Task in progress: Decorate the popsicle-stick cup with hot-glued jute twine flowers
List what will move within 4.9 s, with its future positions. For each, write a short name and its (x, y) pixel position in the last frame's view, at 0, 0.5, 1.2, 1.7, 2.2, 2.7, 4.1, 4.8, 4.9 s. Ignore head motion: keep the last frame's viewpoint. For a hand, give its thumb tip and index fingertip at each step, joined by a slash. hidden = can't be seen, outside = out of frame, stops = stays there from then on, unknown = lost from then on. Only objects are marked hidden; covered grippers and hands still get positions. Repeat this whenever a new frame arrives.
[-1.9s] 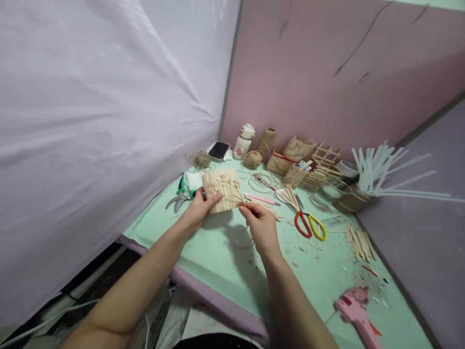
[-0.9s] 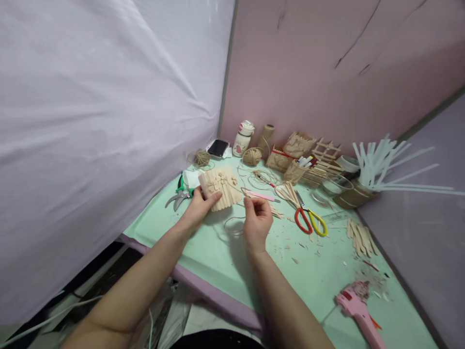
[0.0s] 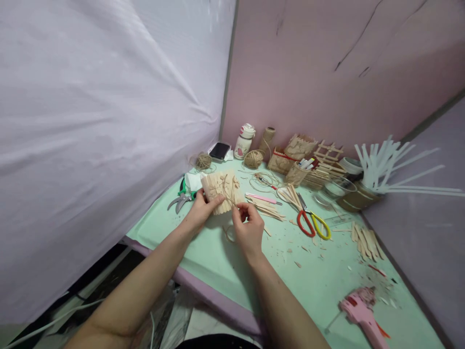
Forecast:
length of jute twine: (232, 213) (233, 212) (234, 212) (233, 213) (233, 214) (232, 214) (241, 222) (232, 222) (233, 225)
left hand: (224, 194)/(212, 186) (224, 195)/(213, 185) (224, 195)/(216, 186) (225, 194)/(215, 186) (225, 195)/(215, 187) (224, 195)/(216, 186) (243, 219)/(242, 217) (234, 214)/(231, 217) (235, 214)/(232, 218)
right hand: (236, 207)/(236, 208) (237, 208)/(234, 207) (237, 209)/(233, 205) (236, 210)/(233, 205) (237, 211)/(233, 204) (238, 212)/(231, 204) (248, 217)/(247, 219) (242, 218)/(234, 226) (236, 222)/(232, 231)

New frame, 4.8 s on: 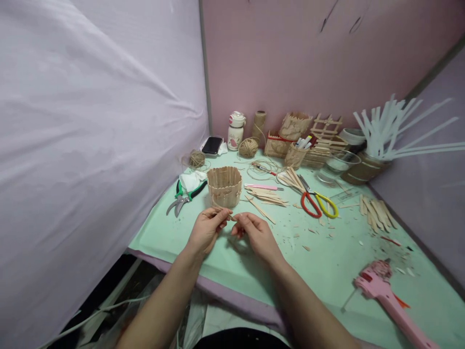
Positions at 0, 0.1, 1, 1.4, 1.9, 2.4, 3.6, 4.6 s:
length of jute twine: (230, 218) (231, 221) (244, 225) (242, 226) (238, 231) (235, 232) (257, 214) (243, 226)
left hand: (230, 210)/(230, 213) (232, 210)/(230, 215) (265, 199)/(260, 205) (264, 201)/(258, 206) (263, 208)/(254, 216) (265, 212)/(258, 217) (266, 212)/(258, 220) (263, 201)/(258, 204)
right hand: (239, 214)/(233, 222) (233, 219)/(231, 227) (256, 193)/(253, 194) (262, 194)/(257, 196) (259, 199)/(254, 203) (260, 203)/(255, 204) (264, 201)/(269, 211) (260, 199)/(261, 204)

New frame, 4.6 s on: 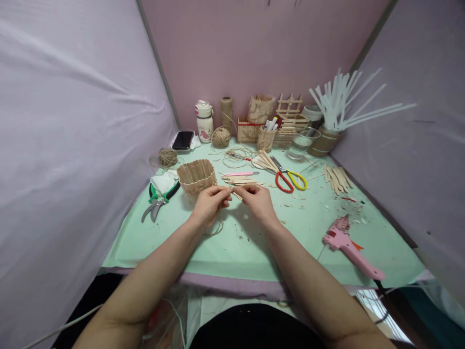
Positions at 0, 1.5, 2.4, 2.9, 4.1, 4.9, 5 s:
length of jute twine: (220, 217) (225, 219) (224, 216) (223, 226) (225, 221) (229, 220) (230, 219)
left hand: (235, 188)/(232, 192) (238, 193)/(235, 201) (241, 195)/(237, 201) (238, 194)/(235, 200) (235, 189)/(232, 191) (231, 186)/(227, 188) (230, 185)/(226, 188)
right hand: (233, 187)/(235, 191) (234, 187)/(229, 189) (237, 188)/(242, 193) (231, 191)/(232, 195) (238, 182)/(241, 184) stops

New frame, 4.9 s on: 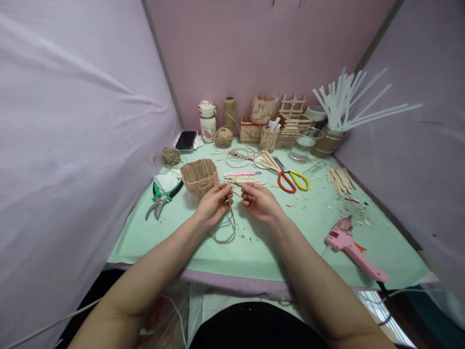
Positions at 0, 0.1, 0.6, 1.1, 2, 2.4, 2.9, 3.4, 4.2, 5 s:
popsicle-stick cup: (200, 178) (200, 178) (200, 178) (200, 178) (200, 182) (205, 173) (208, 175) stops
length of jute twine: (231, 219) (232, 218) (233, 222) (230, 234) (237, 223) (236, 207) (230, 205) (232, 206) (226, 204) (225, 203)
left hand: (233, 185)/(229, 188) (233, 184)/(229, 187) (230, 198)/(226, 199) (220, 199)/(220, 201) (205, 202)/(186, 178) (211, 184)/(196, 167) (213, 182)/(206, 172) (214, 185)/(205, 174) (213, 179)/(199, 172) (211, 179)/(199, 172)
right hand: (240, 185)/(244, 185) (242, 182)/(246, 184) (225, 197)/(224, 195) (220, 203)/(219, 202) (228, 190)/(229, 195) (231, 183)/(230, 186) (223, 182)/(224, 186) (226, 179)/(225, 184) (225, 182)/(225, 184) (222, 182)/(223, 186)

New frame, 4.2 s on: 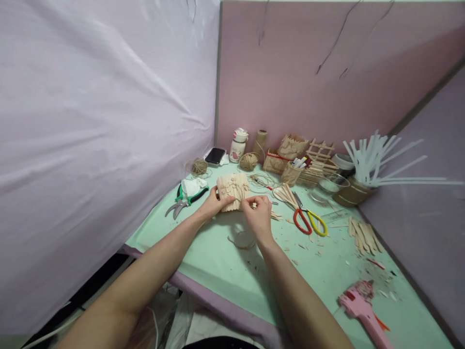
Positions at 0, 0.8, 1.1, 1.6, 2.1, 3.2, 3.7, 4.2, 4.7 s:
length of jute twine: (242, 223) (241, 222) (243, 223) (244, 207) (239, 204) (239, 204) (242, 205) stops

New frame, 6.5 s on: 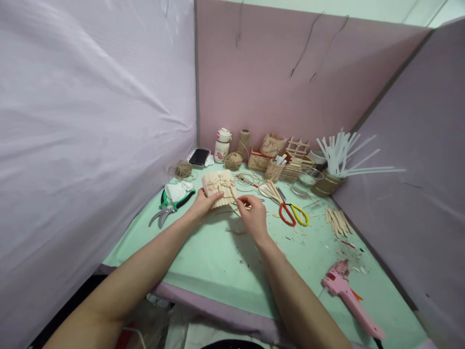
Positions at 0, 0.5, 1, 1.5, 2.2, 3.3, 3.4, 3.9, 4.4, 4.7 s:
length of jute twine: (235, 211) (235, 212) (237, 209) (238, 215) (238, 216) (237, 221) stops
pink hot glue gun: (341, 288) (341, 288) (341, 288) (341, 288) (341, 286) (242, 208) (239, 207) (234, 206) stops
right hand: (239, 199)/(236, 203) (238, 199)/(236, 202) (239, 200)/(239, 199) (311, 212)/(312, 211) (337, 291)/(357, 307) (250, 212)/(243, 218) (248, 211)/(242, 216) (244, 210)/(240, 218) stops

